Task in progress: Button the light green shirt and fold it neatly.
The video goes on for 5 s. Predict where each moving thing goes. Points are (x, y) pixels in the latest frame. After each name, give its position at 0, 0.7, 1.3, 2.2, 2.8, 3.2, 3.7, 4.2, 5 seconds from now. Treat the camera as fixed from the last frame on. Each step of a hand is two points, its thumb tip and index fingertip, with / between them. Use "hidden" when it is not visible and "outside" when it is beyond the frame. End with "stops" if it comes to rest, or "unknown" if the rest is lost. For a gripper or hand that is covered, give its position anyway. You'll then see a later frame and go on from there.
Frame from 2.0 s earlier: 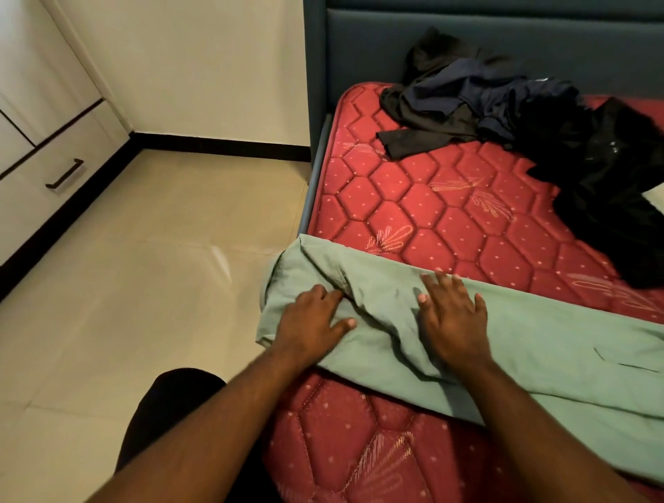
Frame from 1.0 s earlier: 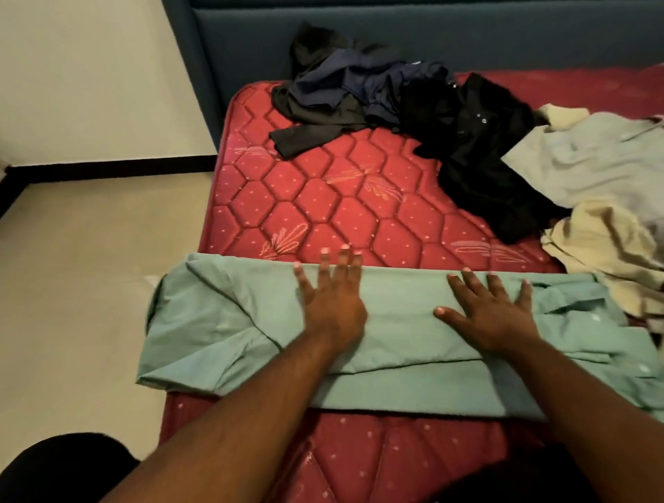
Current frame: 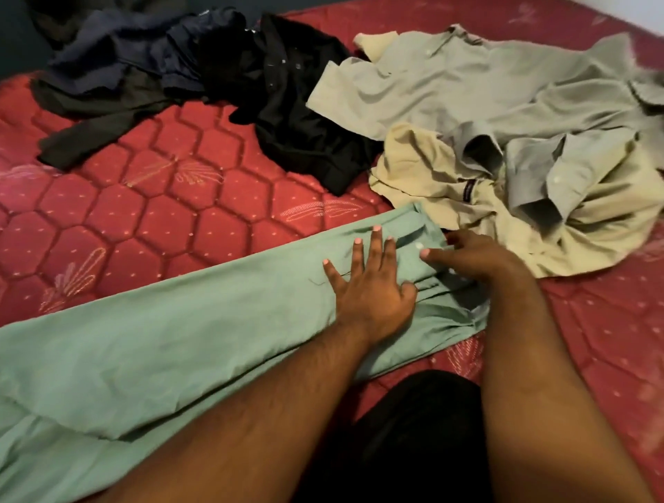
light green shirt: (218, 332) (233, 320) (129, 363) (163, 367) (158, 369) (168, 359) (83, 397) (165, 340) (129, 351)
left hand: (411, 276)/(390, 233) (432, 281)/(396, 241) (326, 241)/(358, 268) (353, 334)/(345, 357) (343, 353)/(336, 301) (376, 336)/(365, 307) (208, 277)/(256, 291) (354, 256)/(336, 220) (28, 403)/(11, 324)
right hand: (419, 252)/(443, 244) (420, 259)/(439, 258) (333, 303)/(324, 303) (371, 301)/(379, 248) (373, 273)/(382, 279) (384, 260)/(390, 258) (250, 293)/(241, 295) (376, 247)/(366, 240) (82, 422)/(76, 387)

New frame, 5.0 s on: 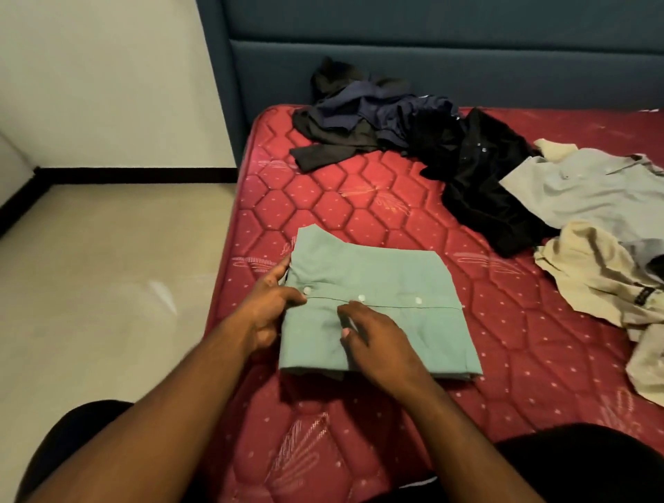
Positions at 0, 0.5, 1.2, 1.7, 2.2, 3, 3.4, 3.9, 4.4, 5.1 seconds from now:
light green shirt: (373, 301) (366, 293) (363, 313) (357, 315) (361, 314) (389, 324) (374, 321) (368, 320) (377, 252) (354, 327)
left hand: (304, 306)/(307, 255) (304, 273)/(297, 263) (285, 292)/(270, 272) (324, 286)/(309, 259) (338, 291)/(324, 261) (435, 256)/(431, 257) (349, 239)/(348, 230) (290, 295)/(287, 295) (271, 249)/(279, 230) (357, 359)/(347, 319)
right hand: (342, 331)/(335, 309) (342, 341)/(348, 303) (338, 390)/(322, 352) (368, 298)/(385, 270) (406, 295)/(429, 274) (449, 372)/(471, 370) (443, 326)/(456, 345) (449, 318)/(445, 317) (493, 282)/(494, 275) (421, 340)/(438, 327)

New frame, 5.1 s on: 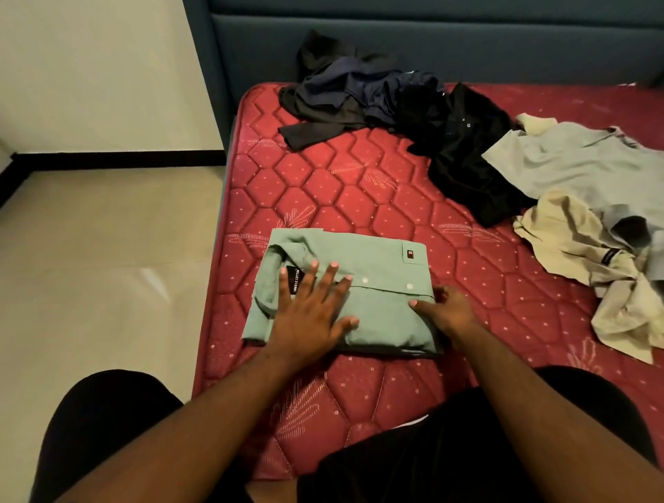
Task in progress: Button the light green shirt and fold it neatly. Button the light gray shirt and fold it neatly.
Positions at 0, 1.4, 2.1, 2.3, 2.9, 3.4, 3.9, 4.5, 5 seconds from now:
light green shirt: (348, 292) (321, 304) (323, 295) (306, 293) (279, 189) (279, 179) (276, 164) stops
light gray shirt: (586, 166) (586, 166) (586, 166) (586, 166) (586, 166) (586, 166) (586, 166) (586, 166) outside
left hand: (351, 320)/(341, 286) (232, 278)/(217, 282) (247, 264)/(239, 251) (240, 247)/(226, 235) (228, 131)/(230, 134) (252, 135)/(231, 120) (311, 188)/(303, 175) (567, 274)/(554, 235) (634, 265)/(622, 261)
right hand: (409, 304)/(425, 292) (346, 381)/(400, 327) (345, 236)/(353, 243) (320, 219)/(328, 230) (307, 126)/(307, 121) (298, 128)/(306, 114) (363, 207)/(359, 196) (620, 268)/(636, 230) outside

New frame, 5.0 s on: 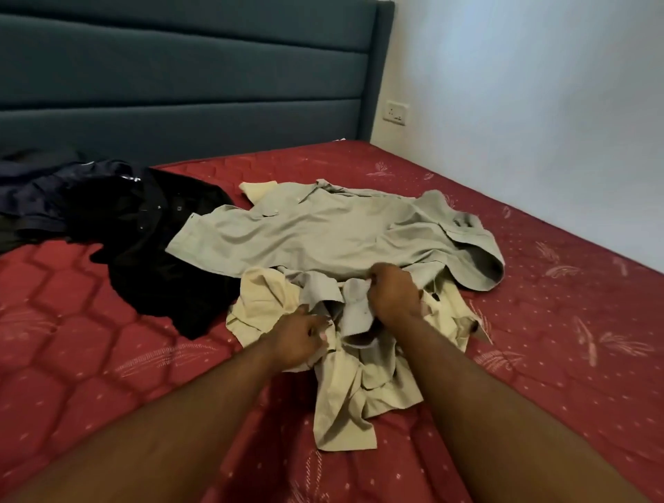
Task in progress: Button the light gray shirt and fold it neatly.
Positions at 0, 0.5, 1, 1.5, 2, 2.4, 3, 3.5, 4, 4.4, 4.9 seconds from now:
light gray shirt: (348, 233) (244, 284) (246, 287) (209, 370) (170, 442) outside outside (101, 438) outside outside outside
left hand: (327, 334)/(328, 325) outside outside outside outside unknown
right hand: (383, 277)/(370, 268) outside (189, 441)/(190, 381) outside outside/(176, 494) outside outside unknown

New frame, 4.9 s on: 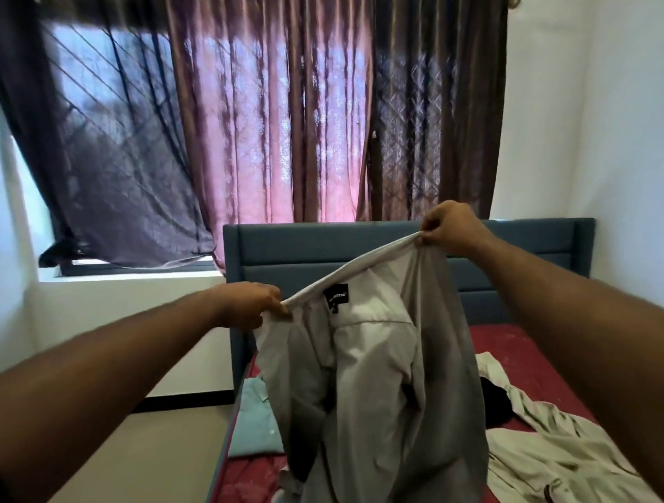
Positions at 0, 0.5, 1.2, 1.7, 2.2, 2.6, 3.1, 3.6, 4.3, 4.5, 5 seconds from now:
light gray shirt: (373, 389) (397, 423) (413, 407) (401, 374) (352, 331) (306, 427) outside outside outside outside outside
left hand: (257, 320)/(291, 317) (317, 378)/(313, 387) (365, 347)/(370, 338) unknown
right hand: (420, 239)/(424, 234) (421, 233)/(419, 233) (441, 227)/(441, 228) (433, 269)/(441, 268) (399, 197)/(397, 191) (390, 455)/(389, 450) outside outside outside outside outside

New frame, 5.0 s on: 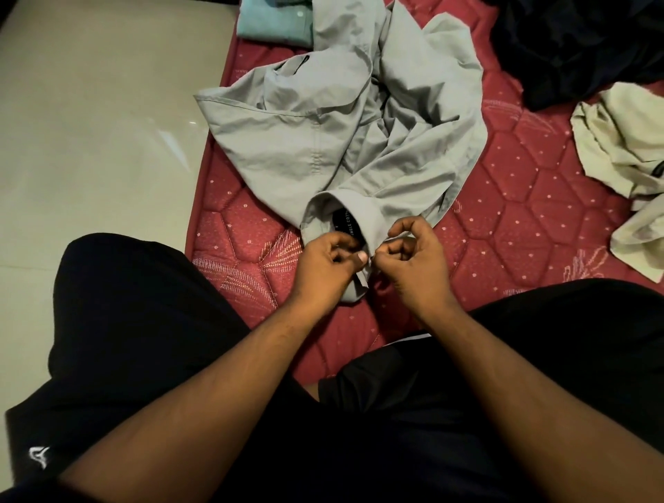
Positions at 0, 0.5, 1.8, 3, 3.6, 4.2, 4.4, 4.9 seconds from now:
light gray shirt: (348, 124) (349, 129) (344, 130) (347, 42) hidden (422, 153) (417, 156) (409, 161)
left hand: (363, 255)/(361, 252) (358, 252)/(366, 257) (352, 244)/(351, 260) (443, 47)/(459, 44) unknown
right hand: (377, 258)/(389, 236) (367, 263)/(373, 260) (359, 259)/(360, 260) (347, 203)/(354, 179) unknown

